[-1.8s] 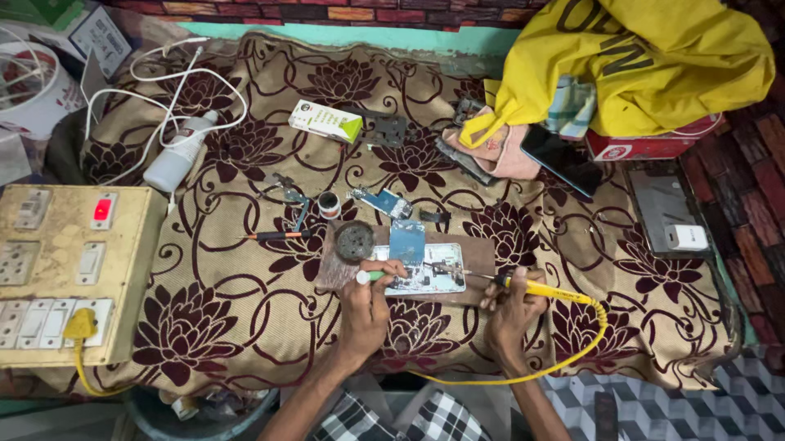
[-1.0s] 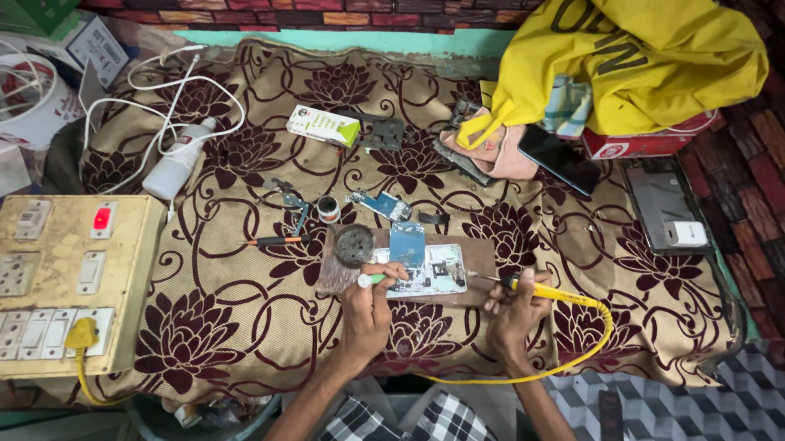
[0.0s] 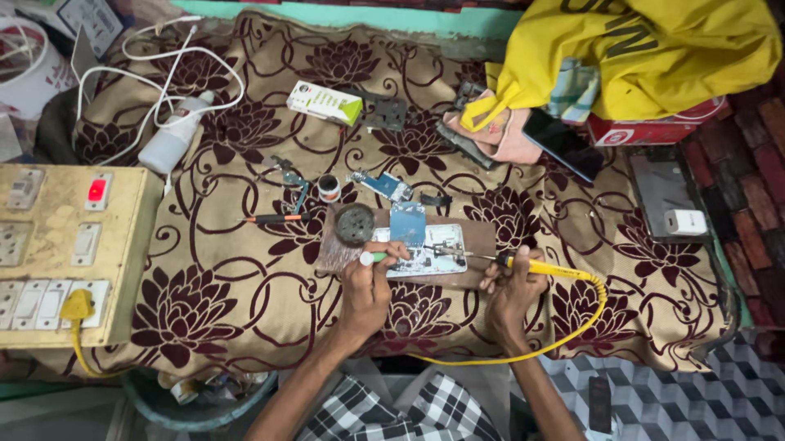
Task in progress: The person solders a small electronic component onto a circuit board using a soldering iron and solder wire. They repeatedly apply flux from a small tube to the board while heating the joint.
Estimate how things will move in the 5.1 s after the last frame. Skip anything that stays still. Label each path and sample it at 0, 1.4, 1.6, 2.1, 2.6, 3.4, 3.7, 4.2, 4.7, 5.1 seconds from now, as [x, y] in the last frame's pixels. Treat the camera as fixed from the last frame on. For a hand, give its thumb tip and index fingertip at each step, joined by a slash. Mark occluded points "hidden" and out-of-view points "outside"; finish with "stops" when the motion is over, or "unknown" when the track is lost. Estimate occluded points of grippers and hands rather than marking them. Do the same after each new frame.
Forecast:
yellow soldering iron: [518, 263] [544, 269] [549, 267] [559, 268] [555, 270] [543, 268] [540, 268] [528, 275] [527, 275] [530, 282]
green screwdriver with white cap: [378, 257] [389, 249] [390, 245] [403, 236] [389, 232] [393, 250] [385, 241] [347, 235] [356, 241] [356, 237]
large blue circuit board: [407, 225] [405, 233] [406, 230] [424, 234] [414, 244] [425, 253] [411, 252] stops
left hand: [385, 256]/[393, 254] [427, 264]/[385, 273] [431, 262]/[400, 266] [421, 266]/[387, 248] [394, 266]/[384, 236] [417, 279]/[397, 268] [395, 269]/[368, 222] [350, 228]/[368, 227] [361, 243]/[362, 224] [357, 240]/[365, 215]
right hand: [526, 249]/[515, 264] [546, 261]/[550, 262] [551, 260]/[553, 259] [562, 260]/[562, 258] [558, 263]/[556, 257] [560, 273]/[539, 253] [550, 270]/[530, 252] [535, 272]/[516, 264] [539, 262]/[517, 270] [543, 266]/[527, 273]

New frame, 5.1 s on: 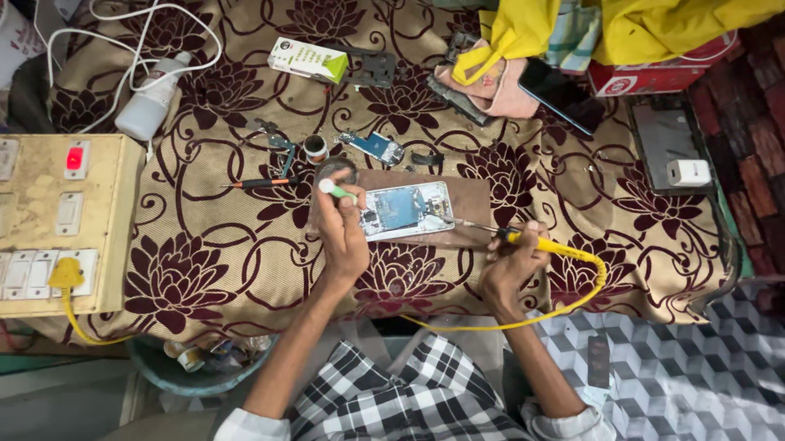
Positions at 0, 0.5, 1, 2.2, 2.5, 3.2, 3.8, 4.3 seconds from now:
green screwdriver with white cap: [342, 195] [367, 215] [377, 221] hidden hidden hidden [378, 207] [347, 197]
left hand: [343, 198]/[351, 173] [370, 211]/[381, 186] [378, 215]/[390, 200] [381, 255]/[394, 244] [374, 295]/[385, 279] [368, 312]/[376, 284] [394, 217]/[387, 180] [344, 191]/[339, 165]
right hand: [536, 223]/[520, 231] [541, 219]/[522, 230] [534, 217]/[523, 236] [540, 219]/[528, 229] [543, 218]/[532, 230] [548, 219]/[532, 231] [555, 225]/[533, 231] [547, 223]/[532, 231]

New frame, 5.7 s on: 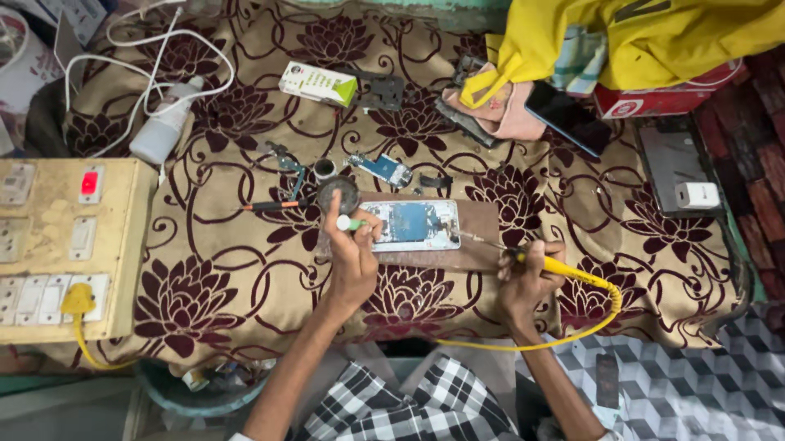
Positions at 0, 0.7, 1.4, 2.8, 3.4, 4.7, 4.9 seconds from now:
left hand: [361, 226]/[340, 192] [358, 222]/[343, 189] [364, 225]/[351, 194] [352, 219]/[349, 187] [356, 222]/[345, 188] [360, 222]/[358, 195] [363, 224]/[359, 196]

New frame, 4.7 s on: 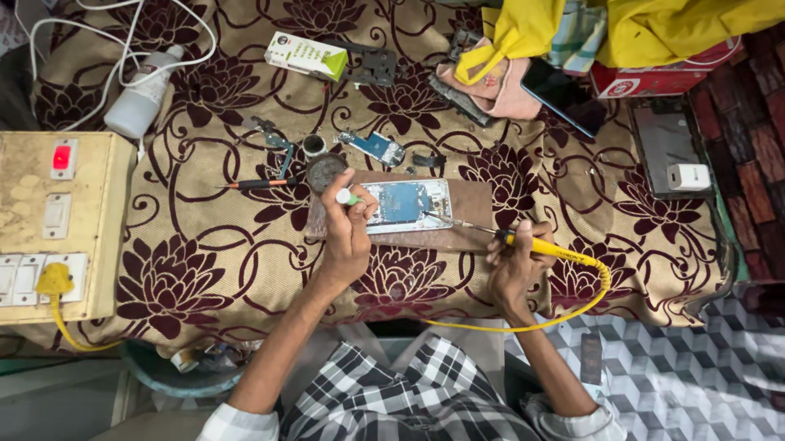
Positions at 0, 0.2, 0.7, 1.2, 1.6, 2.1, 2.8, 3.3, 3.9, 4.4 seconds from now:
green screwdriver with white cap: [355, 200] [356, 203] [355, 202] [362, 205] [353, 202] [358, 205] [362, 183] [375, 168] [346, 175] [348, 187]
left hand: [356, 203]/[354, 175] [359, 204]/[355, 176] [358, 204]/[359, 178] [363, 205]/[361, 177] [357, 206]/[353, 175] [356, 205]/[358, 174] [361, 188]/[376, 170] [369, 176]/[391, 157] [354, 177]/[356, 156] [356, 190]/[353, 168]

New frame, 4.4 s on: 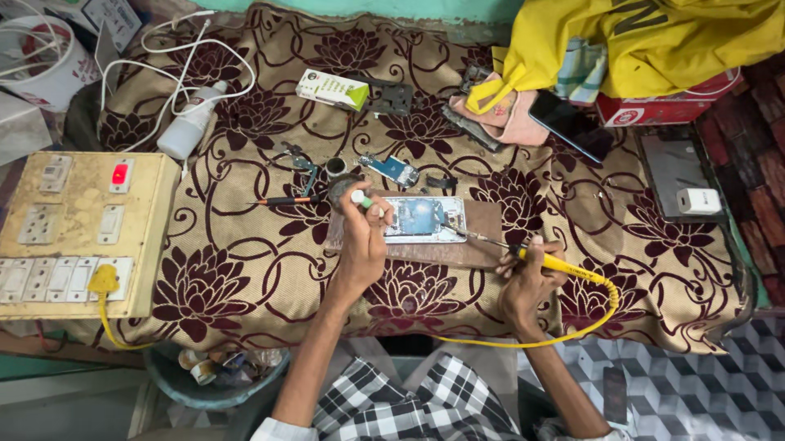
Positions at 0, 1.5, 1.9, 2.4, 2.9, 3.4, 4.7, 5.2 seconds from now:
green screwdriver with white cap: [368, 203] [374, 207] [379, 202] [375, 208] stops
left hand: [376, 206]/[373, 187] [377, 208]/[368, 174] [383, 205]/[369, 165] [375, 208]/[375, 181] [381, 211]/[381, 188] [384, 211]/[384, 185] [386, 211]/[387, 195] [388, 217]/[369, 191]

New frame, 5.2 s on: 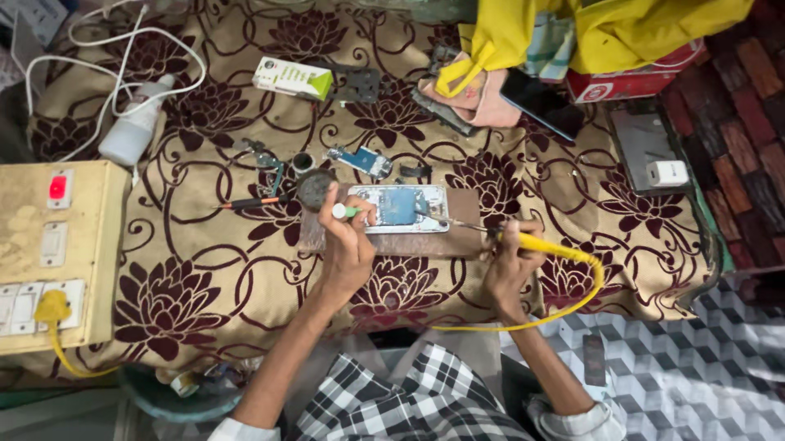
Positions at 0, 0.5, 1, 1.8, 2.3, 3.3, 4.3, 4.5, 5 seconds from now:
green screwdriver with white cap: [351, 212] [350, 216] [357, 216] [367, 223] [367, 227] [367, 228] [356, 223] stops
left hand: [362, 215]/[340, 190] [360, 215]/[344, 197] [365, 218]/[354, 197] [372, 220]/[367, 208] [375, 222]/[374, 217] [370, 227]/[372, 223] [359, 222]/[361, 212] [356, 220]/[355, 206] [356, 220]/[352, 204]

